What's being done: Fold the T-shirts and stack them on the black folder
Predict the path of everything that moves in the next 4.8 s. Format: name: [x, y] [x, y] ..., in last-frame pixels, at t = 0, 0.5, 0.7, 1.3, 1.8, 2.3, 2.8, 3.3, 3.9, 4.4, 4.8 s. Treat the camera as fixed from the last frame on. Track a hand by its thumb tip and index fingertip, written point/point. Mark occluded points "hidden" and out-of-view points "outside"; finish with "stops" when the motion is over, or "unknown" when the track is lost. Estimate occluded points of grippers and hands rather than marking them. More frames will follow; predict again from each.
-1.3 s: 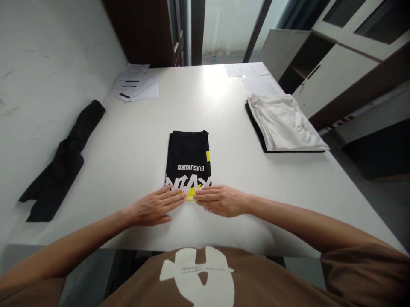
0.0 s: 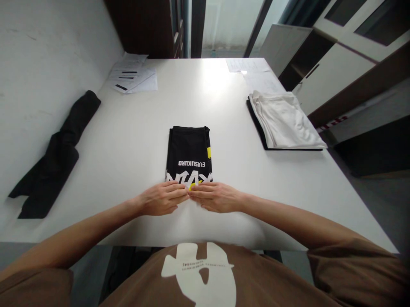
left hand: [175, 204]/[190, 199] [176, 206]/[191, 198] [177, 208]/[191, 196] [172, 209]/[187, 196] [178, 188]/[189, 172] [179, 175]/[184, 155] [180, 163]/[180, 144] [182, 156]/[184, 137] [183, 144]/[179, 129] [167, 147]/[165, 136] [176, 155]/[174, 154]
right hand: [203, 207]/[190, 200] [209, 207]/[198, 201] [207, 206]/[195, 198] [211, 206]/[198, 197] [212, 194]/[199, 182] [207, 175]/[197, 165] [205, 162]/[198, 148] [201, 147]/[197, 140] [204, 143]/[202, 130] [213, 144]/[215, 133] [206, 154]/[205, 145]

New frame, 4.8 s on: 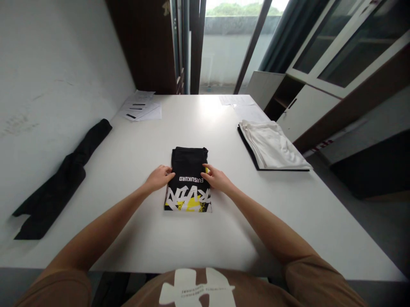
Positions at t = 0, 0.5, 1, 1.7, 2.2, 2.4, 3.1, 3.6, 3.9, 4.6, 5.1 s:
black T-shirt with white and yellow graffiti print: [188, 177] [189, 176] [201, 173] [242, 150] [279, 143] [271, 144] [272, 143] stops
left hand: [175, 173]/[173, 173] [184, 162]/[180, 152] [190, 154]/[191, 148] [178, 160]/[181, 157] [182, 161]/[183, 158] [182, 162]/[183, 158] [185, 164]/[185, 158] [186, 165]/[187, 159] [188, 165]/[188, 160] stops
right hand: [202, 173]/[201, 165] [195, 170]/[191, 166] unknown

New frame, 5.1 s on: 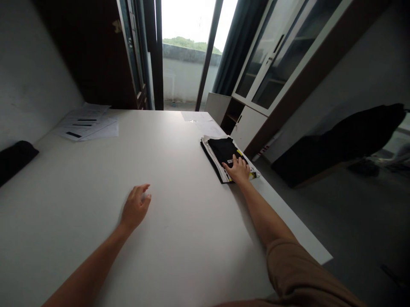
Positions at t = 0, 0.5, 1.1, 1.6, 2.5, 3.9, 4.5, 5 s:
black Nike T-shirt: [10, 164] [10, 164] [10, 164] outside [156, 215] [170, 224] [160, 226] [161, 218]
left hand: [149, 194]/[151, 186] [149, 195]/[151, 187] [144, 194]/[146, 187] outside [145, 209]/[147, 198] [140, 202]/[146, 201] [147, 178]/[138, 166] [140, 179]/[140, 175]
right hand: [224, 161]/[235, 154] [228, 170]/[242, 161] [229, 170]/[239, 161] [198, 185]/[195, 184] [161, 172]/[161, 161] [162, 173]/[167, 167] [168, 160]/[165, 160] [182, 160]/[181, 163]

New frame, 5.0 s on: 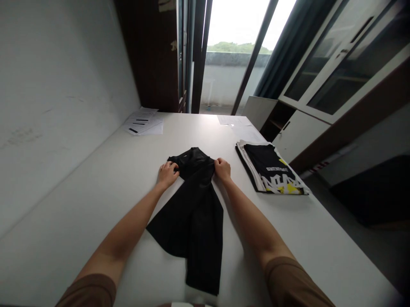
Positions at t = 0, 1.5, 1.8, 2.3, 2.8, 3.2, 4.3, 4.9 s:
black Nike T-shirt: [193, 208] [181, 175] [181, 176] [182, 183] [171, 175] [176, 178] [180, 190] [181, 197]
left hand: [178, 172]/[178, 168] [147, 161]/[144, 159] [168, 168]/[171, 163] [176, 174]/[176, 173] [158, 167]/[161, 165] [166, 174]/[171, 172] [148, 190]/[145, 179] [153, 201]/[158, 188]
right hand: [216, 161]/[215, 164] [212, 163]/[209, 163] [190, 171]/[186, 160] [182, 181]/[180, 170] [198, 189]/[202, 193] [176, 191]/[173, 182] [196, 173]/[199, 164] [202, 168]/[201, 163]

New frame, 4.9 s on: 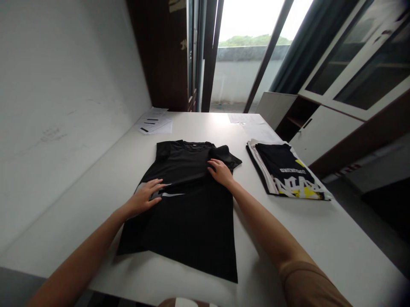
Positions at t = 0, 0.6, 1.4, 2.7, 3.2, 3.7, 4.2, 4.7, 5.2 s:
left hand: [160, 197]/[165, 185] [165, 157]/[159, 152] unknown
right hand: [210, 168]/[208, 162] [202, 179]/[203, 168] [216, 159]/[218, 152] [225, 160]/[222, 157] [226, 162]/[228, 158] [219, 166]/[218, 159] [221, 164]/[222, 157] [200, 174]/[201, 164] [195, 173]/[197, 163]

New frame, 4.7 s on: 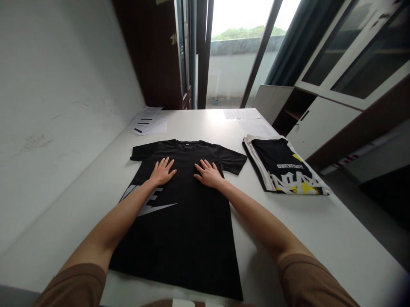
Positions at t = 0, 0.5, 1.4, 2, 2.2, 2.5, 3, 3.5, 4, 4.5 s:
left hand: [176, 170]/[174, 160] [176, 169]/[173, 159] [189, 161]/[186, 152] [177, 146]/[172, 140] [172, 144]/[167, 140] [180, 153]/[176, 146] [185, 159]/[181, 149] [169, 153]/[163, 147] [173, 168]/[170, 158] [172, 183]/[172, 169]

